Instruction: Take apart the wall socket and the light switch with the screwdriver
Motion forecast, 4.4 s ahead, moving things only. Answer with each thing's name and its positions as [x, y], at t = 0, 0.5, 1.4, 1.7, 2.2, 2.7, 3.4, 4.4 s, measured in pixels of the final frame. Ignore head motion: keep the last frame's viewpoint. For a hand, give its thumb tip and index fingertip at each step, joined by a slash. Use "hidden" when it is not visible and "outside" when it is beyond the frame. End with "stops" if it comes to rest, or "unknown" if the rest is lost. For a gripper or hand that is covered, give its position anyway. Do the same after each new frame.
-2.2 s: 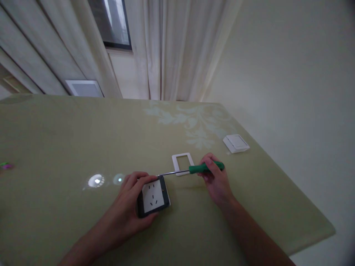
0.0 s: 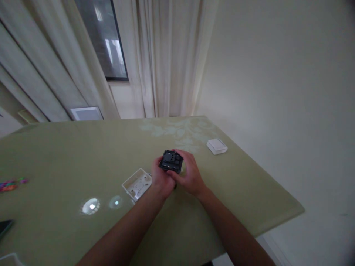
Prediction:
black socket module with white face: [171, 161] [179, 156] [180, 156] [195, 144] [197, 145] [198, 144] [197, 145] [134, 156]
white socket back box: [138, 185] [138, 185] [138, 185] [138, 185] [138, 185] [138, 185] [138, 185] [116, 170]
right hand: [167, 173]/[174, 150] [176, 165]/[182, 148] [177, 165]/[185, 149] [196, 148]/[198, 146] [197, 146]/[197, 147] [198, 146]/[197, 147] [197, 146]/[196, 147] [135, 165]/[136, 153]

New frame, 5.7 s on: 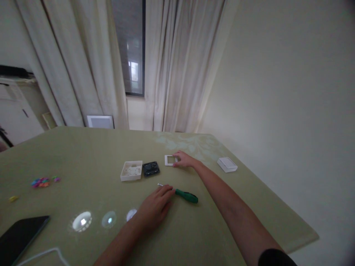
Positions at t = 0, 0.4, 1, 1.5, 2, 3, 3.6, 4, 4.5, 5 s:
green-handled screwdriver: [180, 193] [181, 210] [192, 238] [189, 236] [188, 234] [186, 210] [184, 191] [201, 164] [195, 166] [197, 171]
white square cover frame: [172, 160] [166, 164] [161, 188] [138, 189] stops
white square cover frame: [228, 163] [228, 163] [228, 163] [228, 163] [225, 162] [188, 173] [182, 169] stops
black and white light switch body: [227, 166] [227, 166] [227, 166] [227, 166] [224, 165] [181, 193] [181, 193] [178, 198] [178, 200] [179, 201]
white switch rocker: hidden hidden hidden hidden hidden [174, 190] [174, 190] [172, 202] [172, 206] [174, 209]
left hand: [168, 202]/[177, 193] [172, 205]/[179, 206] [186, 235]/[184, 233] [183, 234]/[184, 230] [183, 229]/[184, 230] [178, 210]/[181, 205] [178, 198]/[180, 193] [180, 207]/[180, 187] [180, 211]/[179, 190] [184, 211]/[182, 190]
right hand: [171, 162]/[170, 158] [167, 165]/[166, 159] [163, 200]/[159, 182] [148, 195]/[149, 177] [220, 161]/[224, 158] [182, 185]/[181, 166] [200, 200]/[185, 179] [195, 157]/[199, 159] [188, 165]/[190, 166] [191, 168]/[196, 165]

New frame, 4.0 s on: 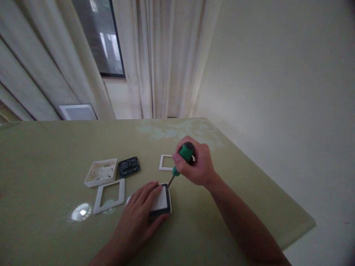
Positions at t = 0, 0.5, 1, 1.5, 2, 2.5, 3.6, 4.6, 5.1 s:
green-handled screwdriver: [178, 168] [173, 170] [175, 177] [180, 188] [179, 200] [199, 217] [204, 220] [214, 235] [215, 248]
black and white light switch body: [160, 200] [160, 202] [160, 204] [161, 208] [163, 215] [167, 227] [168, 238] stops
white switch rocker: [163, 198] [163, 197] [162, 202] [162, 212] [163, 221] [164, 238] [165, 251] stops
white switch rocker: [155, 203] [155, 208] [156, 212] hidden hidden hidden hidden hidden hidden
left hand: [163, 208]/[163, 186] [164, 213]/[162, 189] [168, 214]/[165, 190] [166, 217]/[168, 195] [169, 223]/[171, 202] [172, 234]/[179, 215] [171, 243]/[182, 229] [172, 238]/[181, 225] [172, 237]/[181, 223]
right hand: [172, 155]/[179, 157] [166, 164]/[170, 164] [170, 168]/[176, 164] [177, 175]/[182, 172] [172, 188]/[182, 182] [203, 234]/[210, 209] [209, 228]/[217, 213] [213, 245]/[211, 232] [214, 263]/[207, 242]

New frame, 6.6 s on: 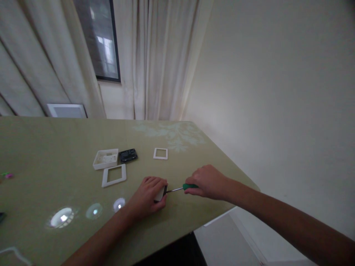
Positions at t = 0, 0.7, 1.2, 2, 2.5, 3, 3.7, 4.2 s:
green-handled screwdriver: [187, 188] [183, 187] [181, 179] [160, 160] [184, 169] [171, 175] [179, 173] [160, 159]
black and white light switch body: [161, 194] [156, 187] [156, 185] [156, 185] stops
white switch rocker: [160, 194] [155, 187] [155, 184] [156, 167] stops
left hand: [162, 196]/[168, 187] [158, 187]/[163, 180] [165, 192]/[159, 170] [161, 192]/[159, 172] [159, 184]/[159, 171] [160, 184]/[161, 174] [159, 184]/[162, 178] [155, 183]/[158, 178]
right hand: [185, 192]/[192, 189] [178, 191]/[185, 195] [174, 186]/[178, 186] [157, 165]/[161, 170] [181, 173]/[182, 171] [170, 179]/[174, 175] [177, 178]/[181, 180] [156, 161]/[157, 161]

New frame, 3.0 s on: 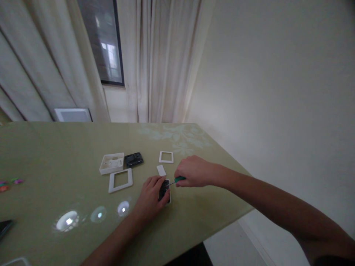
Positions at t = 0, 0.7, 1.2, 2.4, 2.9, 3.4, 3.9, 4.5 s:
green-handled screwdriver: [179, 180] [187, 178] [166, 163] [174, 162] [176, 158] [178, 157] [185, 151] [166, 156]
black and white light switch body: [164, 191] [164, 193] [162, 193] [153, 194] [153, 194] [153, 194] [156, 196] [153, 192]
left hand: [167, 188]/[168, 178] [166, 189]/[168, 183] [162, 188]/[165, 183] [160, 175]/[164, 169] [165, 175]/[171, 169] [167, 170]/[169, 168] [159, 203]/[162, 179] [157, 199]/[158, 175]
right hand: [178, 184]/[181, 180] [185, 183]/[189, 185] [162, 164]/[163, 164] [170, 163]/[172, 164] [173, 159]/[174, 160] [175, 157]/[175, 159] [186, 146]/[190, 144] [160, 147]/[163, 145]

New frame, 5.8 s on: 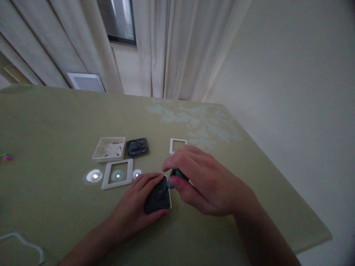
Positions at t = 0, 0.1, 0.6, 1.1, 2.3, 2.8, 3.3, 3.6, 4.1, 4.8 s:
green-handled screwdriver: [173, 181] [173, 180] [176, 173] [174, 179] [172, 184] [167, 199] [175, 179] [171, 180] [175, 180] [179, 177]
right hand: [170, 178]/[163, 180] [168, 174]/[171, 175] [169, 168]/[175, 167] [166, 173]/[173, 173] [166, 184]/[168, 184] [167, 208]/[156, 195] [169, 177]/[171, 173] [169, 181]/[162, 167] [171, 172]/[176, 172] [171, 163]/[182, 164]

